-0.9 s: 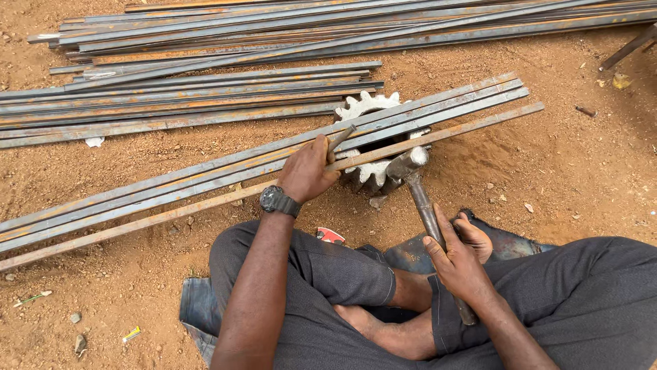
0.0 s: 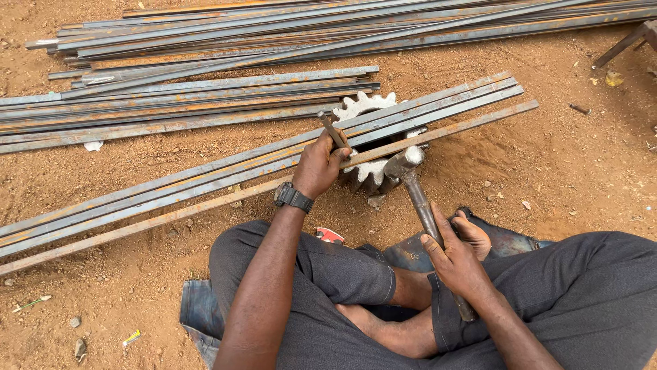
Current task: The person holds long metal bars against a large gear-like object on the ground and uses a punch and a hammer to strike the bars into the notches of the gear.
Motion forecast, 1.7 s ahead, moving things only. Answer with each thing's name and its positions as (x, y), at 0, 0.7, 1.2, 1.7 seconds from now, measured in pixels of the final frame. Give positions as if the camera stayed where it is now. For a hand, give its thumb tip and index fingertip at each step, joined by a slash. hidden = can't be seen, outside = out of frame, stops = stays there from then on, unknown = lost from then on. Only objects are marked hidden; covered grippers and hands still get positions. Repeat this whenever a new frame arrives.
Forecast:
metal-handled hammer: (423, 209) (425, 205) (421, 173) (427, 243)
short steel punch: (334, 134) (351, 136) (355, 143) (311, 136)
left hand: (347, 151)/(342, 138) (352, 151)/(346, 142) (346, 155)/(350, 143) (323, 143)/(323, 140)
right hand: (426, 240)/(435, 209) (431, 237)/(441, 200) (423, 206)/(427, 148) (422, 263)/(426, 232)

